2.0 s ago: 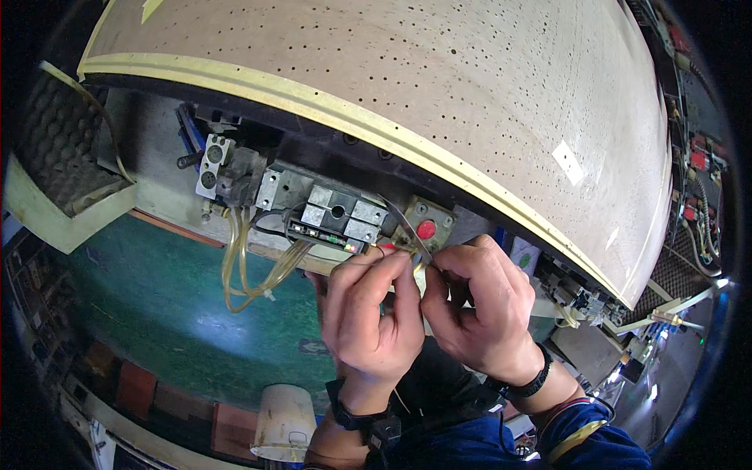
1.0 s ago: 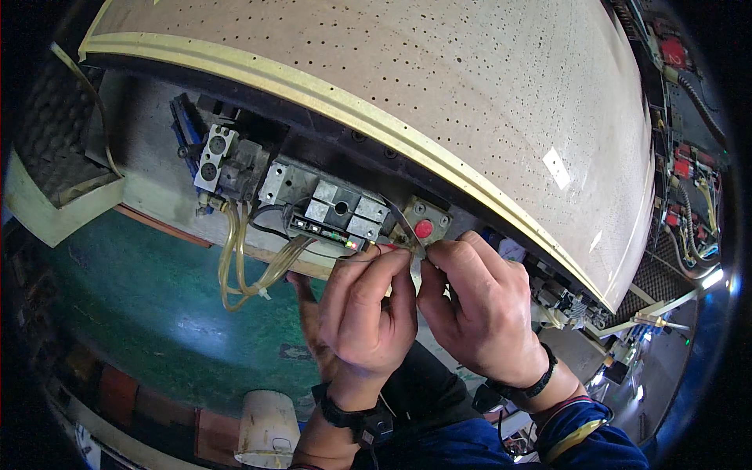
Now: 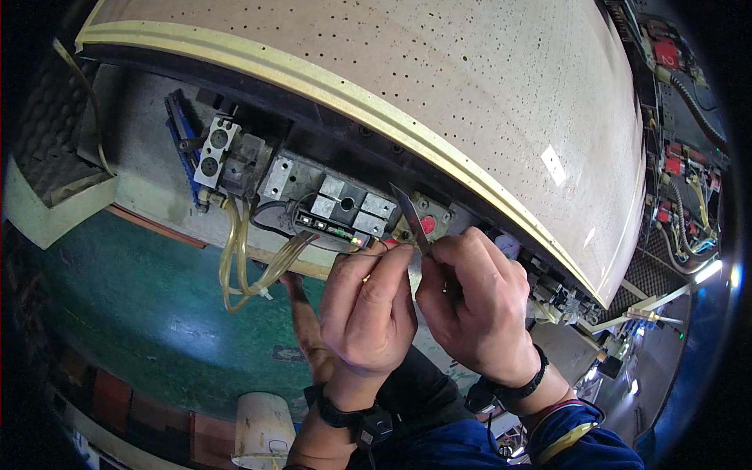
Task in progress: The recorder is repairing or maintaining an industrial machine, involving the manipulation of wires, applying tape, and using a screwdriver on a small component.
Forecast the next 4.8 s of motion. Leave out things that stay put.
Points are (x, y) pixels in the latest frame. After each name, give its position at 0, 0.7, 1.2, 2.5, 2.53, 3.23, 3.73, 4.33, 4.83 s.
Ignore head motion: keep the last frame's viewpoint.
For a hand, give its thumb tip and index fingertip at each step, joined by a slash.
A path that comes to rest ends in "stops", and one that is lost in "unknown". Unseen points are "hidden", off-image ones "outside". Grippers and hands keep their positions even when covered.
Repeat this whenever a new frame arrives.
thin steel knife blade: (411, 219) (415, 218) (412, 219) (413, 222) (414, 221) (454, 266) (443, 248) stops
thin black cable with brass tip: (387, 250) (389, 249) (387, 249) (392, 251) (391, 252) (350, 255) (356, 262) stops
left hand: (398, 257)/(401, 239) (401, 258)/(400, 238) (401, 257)/(401, 238) (393, 265)/(397, 250) (390, 266)/(395, 252) (338, 271)/(325, 249) (337, 277)/(321, 257) (354, 282)/(335, 259) (350, 277)/(329, 249)
right hand: (420, 276)/(435, 263) (421, 278)/(435, 263) (420, 276)/(434, 263) (426, 276)/(432, 264) (424, 277)/(433, 264) (450, 269)/(460, 260) (361, 287)/(372, 264) (362, 284)/(374, 270) (355, 288)/(371, 273)

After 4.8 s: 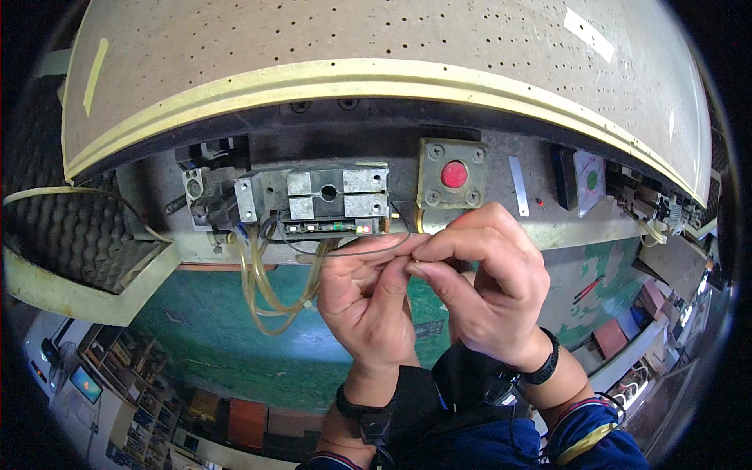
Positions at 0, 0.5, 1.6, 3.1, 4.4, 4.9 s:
thin black cable with brass tip: (408, 242) (409, 239) (377, 225) (379, 192) (378, 181) (381, 170)
left hand: (404, 260)/(373, 236) (401, 258)/(377, 240) (295, 318)/(293, 313) (205, 203)/(200, 205) stops
right hand: (413, 270)/(421, 250) (415, 268)/(426, 248) (398, 249)/(402, 227) (400, 203)/(416, 199) (404, 194)/(414, 192) (403, 169)/(414, 184)

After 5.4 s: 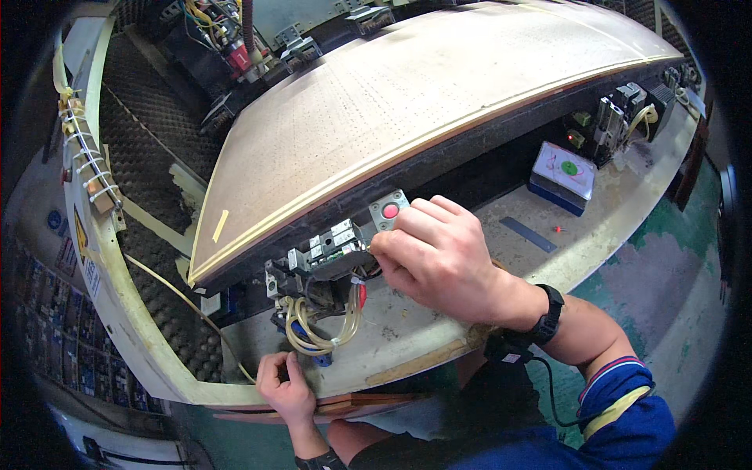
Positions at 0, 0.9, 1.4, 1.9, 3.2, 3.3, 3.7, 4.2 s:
left hand: (290, 355)/(290, 360) (285, 355)/(285, 361) (267, 363)/(266, 366) (349, 304)/(343, 258) (292, 369)/(286, 367) (293, 369)/(287, 367) (296, 367)/(292, 366) (299, 366)/(296, 367)
right hand: (389, 254)/(388, 250) (391, 271)/(396, 256) (390, 266)/(398, 256) (388, 264)/(386, 247) (384, 257)/(387, 254) (384, 257)/(387, 254) (387, 258)/(392, 250) (389, 253)/(389, 250)

